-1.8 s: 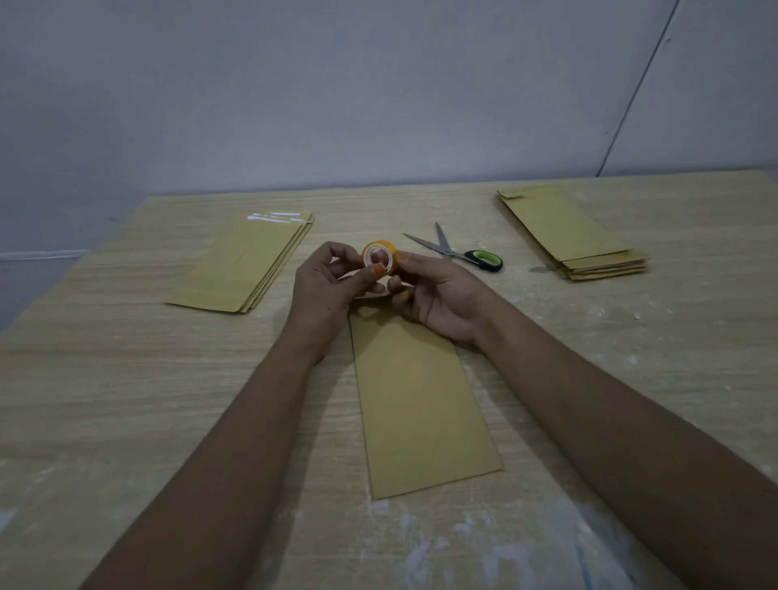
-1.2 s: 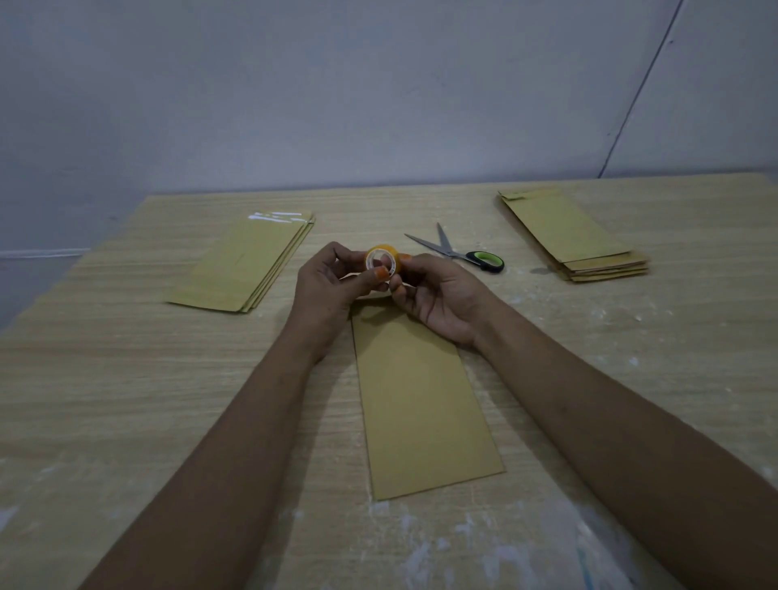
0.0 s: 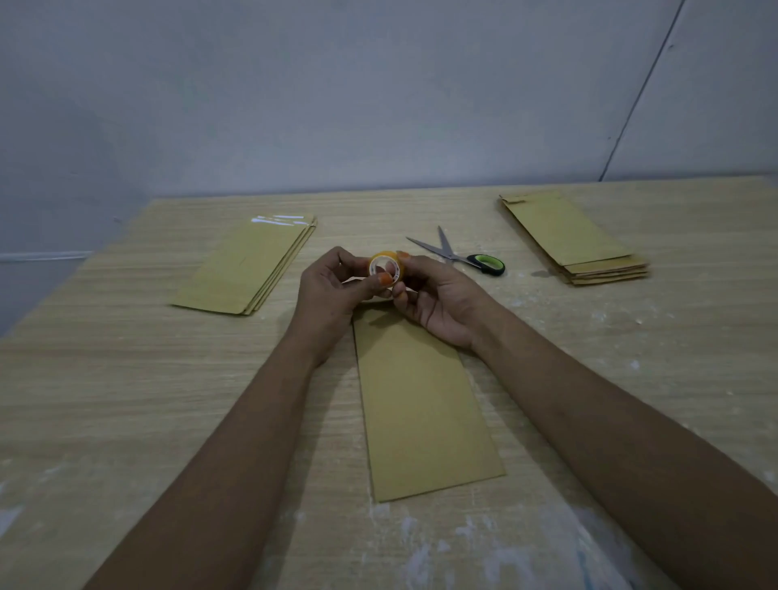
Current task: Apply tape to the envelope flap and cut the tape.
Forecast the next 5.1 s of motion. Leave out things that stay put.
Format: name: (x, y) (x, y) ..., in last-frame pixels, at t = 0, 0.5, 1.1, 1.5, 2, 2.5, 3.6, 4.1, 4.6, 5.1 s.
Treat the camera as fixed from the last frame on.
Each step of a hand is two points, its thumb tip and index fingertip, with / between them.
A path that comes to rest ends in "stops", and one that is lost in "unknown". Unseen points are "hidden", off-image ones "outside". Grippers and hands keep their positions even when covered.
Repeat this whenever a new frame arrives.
small orange tape roll: (385, 266) (387, 268) (385, 267) (386, 269) (378, 263) (374, 265) (369, 268) (371, 267) (374, 270) (381, 272)
left hand: (387, 284)/(368, 275) (389, 284)/(366, 276) (387, 284)/(366, 275) (388, 283)/(364, 274) (366, 261)/(371, 256) (368, 258)/(377, 255) (362, 262)/(369, 254) (363, 261)/(370, 253) (366, 261)/(371, 252) (374, 265)/(381, 263)
right hand: (395, 260)/(386, 266) (399, 266)/(388, 270) (397, 262)/(384, 267) (398, 272)/(391, 273) (380, 271)/(377, 256) (388, 257)/(384, 250) (380, 265)/(379, 259) (383, 264)/(382, 255) (392, 260)/(387, 259) (401, 259)/(392, 267)

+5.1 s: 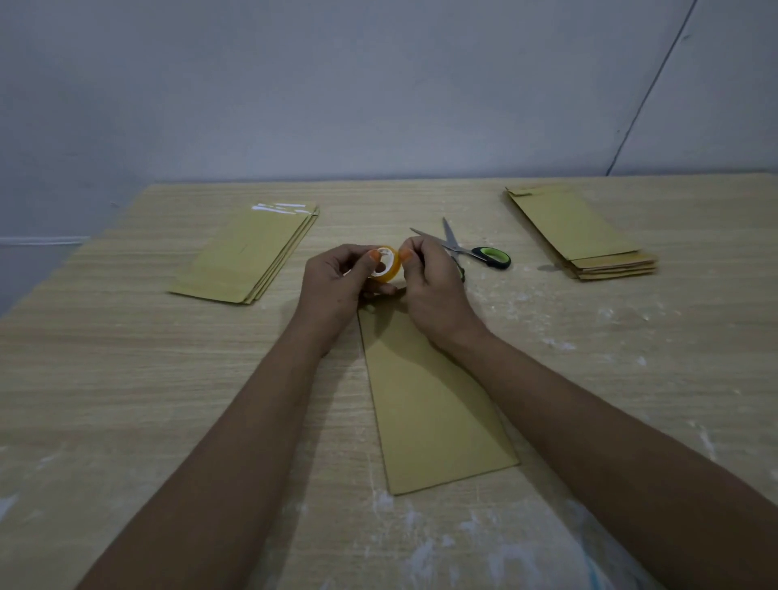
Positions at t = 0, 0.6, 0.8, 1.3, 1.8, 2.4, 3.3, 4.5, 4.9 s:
small orange tape roll: (385, 263) (379, 265) (383, 262) (392, 253) (401, 274) (398, 277) (406, 287) (357, 291) (332, 291)
left hand: (379, 256)/(386, 254) (365, 256)/(363, 258) (372, 251)/(370, 253) (398, 257)/(391, 258) (408, 281)/(396, 285) (418, 278)/(389, 296) (422, 295)/(396, 304) (375, 299)/(358, 306) (355, 282)/(340, 298)
right hand: (406, 250)/(397, 258) (405, 247)/(404, 250) (401, 249)/(412, 249) (420, 246)/(419, 238) (443, 274)/(445, 263) (456, 294)/(463, 282) (472, 280)/(472, 255) (413, 319)/(407, 267) (384, 321)/(374, 287)

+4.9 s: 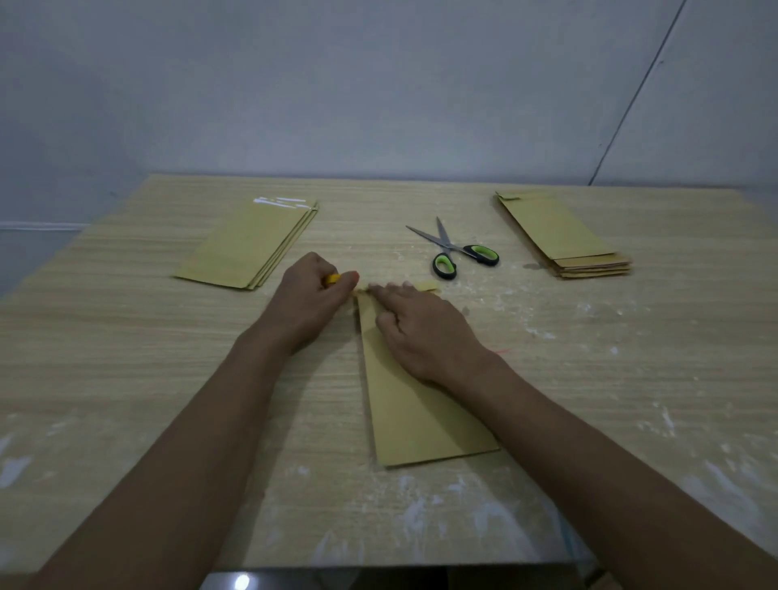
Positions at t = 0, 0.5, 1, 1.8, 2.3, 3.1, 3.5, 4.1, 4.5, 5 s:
small orange tape roll: (333, 280) (336, 283) (336, 284) (339, 286) (348, 281) (351, 289) (347, 291) (331, 260) (328, 257) (315, 244)
green and black scissors: (447, 246) (447, 246) (447, 246) (446, 258) (419, 286) (405, 336) (389, 334) (381, 337) (381, 336) (426, 302)
brown paper envelope: (417, 373) (417, 373) (417, 373) (417, 373) (439, 352) (429, 348) stops
left hand: (355, 272)/(340, 287) (349, 292)/(331, 298) (349, 293)/(329, 299) (378, 311)/(334, 294) (372, 283)/(343, 285) (338, 281)/(347, 296) (338, 272)/(329, 296) (335, 254)/(334, 271) (368, 299)/(328, 271) (341, 238)/(322, 250)
right hand: (382, 308)/(372, 277) (379, 318)/(374, 281) (368, 325)/(381, 284) (458, 270)/(467, 264) (427, 300)/(458, 288) (414, 328)/(427, 315) (400, 318)/(412, 311) (374, 346)/(411, 322) (376, 347)/(408, 315) (418, 317)/(460, 307)

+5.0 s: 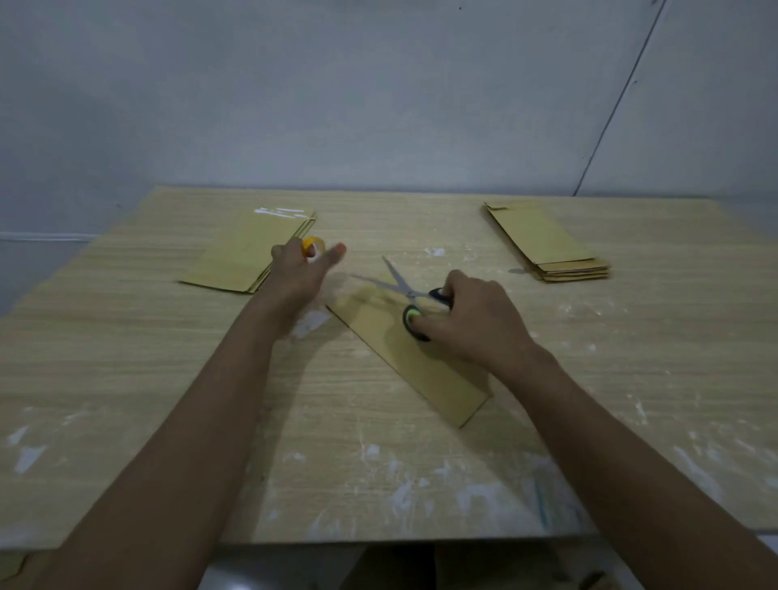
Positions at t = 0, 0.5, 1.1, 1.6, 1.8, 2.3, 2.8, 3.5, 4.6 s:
small orange tape roll: (312, 248) (381, 248) (378, 249) stops
green and black scissors: (410, 293) (445, 258) (439, 254) stops
brown paper envelope: (413, 348) (413, 348) (413, 348) (413, 348) (413, 348) (421, 347) (427, 342) (452, 321) (502, 245)
left hand: (336, 243)/(319, 254) (384, 246)/(377, 260) (379, 246)/(374, 251) (380, 245)/(374, 251) (380, 247)/(375, 249) (382, 279)/(369, 281) (384, 264)/(381, 272) (381, 249)/(380, 244) (440, 189)/(448, 201)
right hand: (408, 315)/(447, 306) (454, 264)/(458, 270) (420, 259)/(422, 264) (405, 273)/(407, 274) (401, 274)/(406, 273) (385, 301)/(404, 262) (401, 264)/(406, 248) (456, 228)/(447, 241) (458, 266)/(516, 235)

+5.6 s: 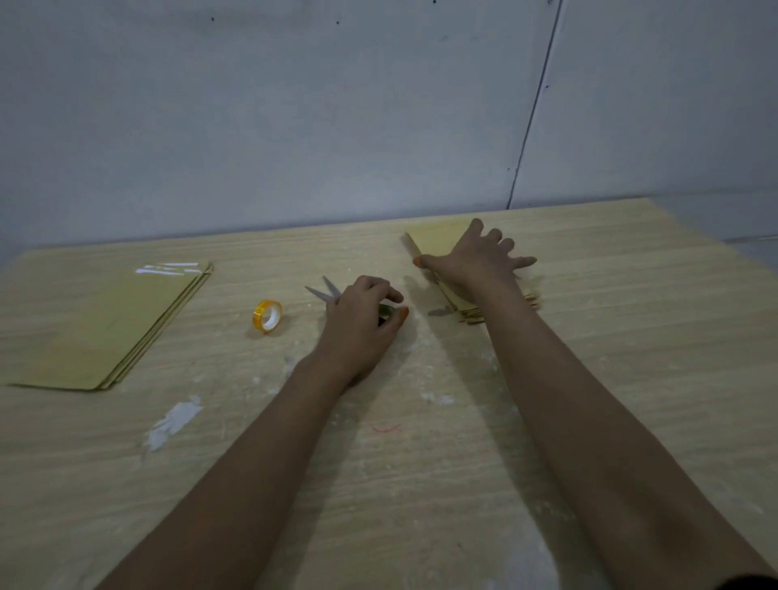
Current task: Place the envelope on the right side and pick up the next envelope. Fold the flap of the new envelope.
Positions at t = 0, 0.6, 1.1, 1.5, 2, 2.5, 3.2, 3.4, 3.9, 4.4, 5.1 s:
brown paper envelope: (112, 326) (112, 326) (121, 321) (116, 314) (111, 323) (224, 417) (269, 421) (290, 408) (326, 425) (346, 444) (324, 458)
left hand: (403, 304)/(401, 297) (251, 313)/(246, 310) (132, 358)/(105, 337) (81, 336)/(81, 329) (96, 327)/(107, 329) (145, 342)/(131, 330) (159, 326)/(149, 322) (215, 339)/(214, 353) (258, 339)/(262, 339) (275, 348)/(277, 338) (285, 356)/(279, 334)
right hand: (416, 258)/(479, 227) (328, 304)/(334, 308) (219, 397)/(227, 395) (153, 367)/(138, 350) (132, 311)/(144, 351) (255, 398)/(239, 395) (306, 401)/(274, 385) (321, 396)/(288, 375) (321, 361)/(298, 317) (298, 366)/(299, 343) (298, 360)/(310, 357)

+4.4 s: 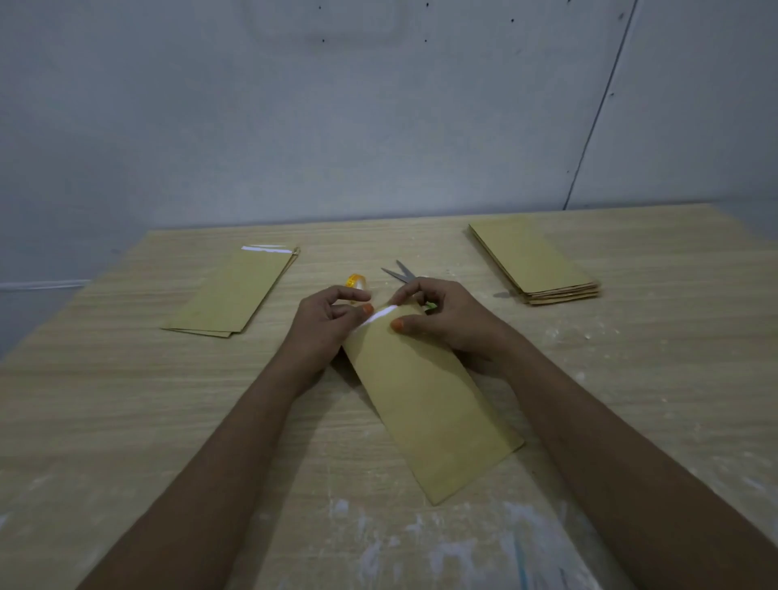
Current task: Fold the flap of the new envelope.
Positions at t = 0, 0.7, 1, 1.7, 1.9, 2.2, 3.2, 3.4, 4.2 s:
brown paper envelope: (424, 397) (403, 405) (405, 399) (403, 391) (400, 393) (406, 397) (379, 408) stops
left hand: (368, 310)/(369, 303) (377, 317)/(371, 299) (376, 314)/(371, 302) (366, 313)/(363, 306) (361, 313)/(362, 305) (364, 315)/(371, 304) (367, 310)/(371, 327) stops
right hand: (391, 323)/(392, 305) (390, 320)/(400, 318) (390, 320)/(397, 320) (394, 309)/(395, 285) (396, 311)/(391, 300) (398, 314)/(389, 301) (386, 306)/(382, 312) (390, 287)/(382, 320) (382, 316)/(383, 324)

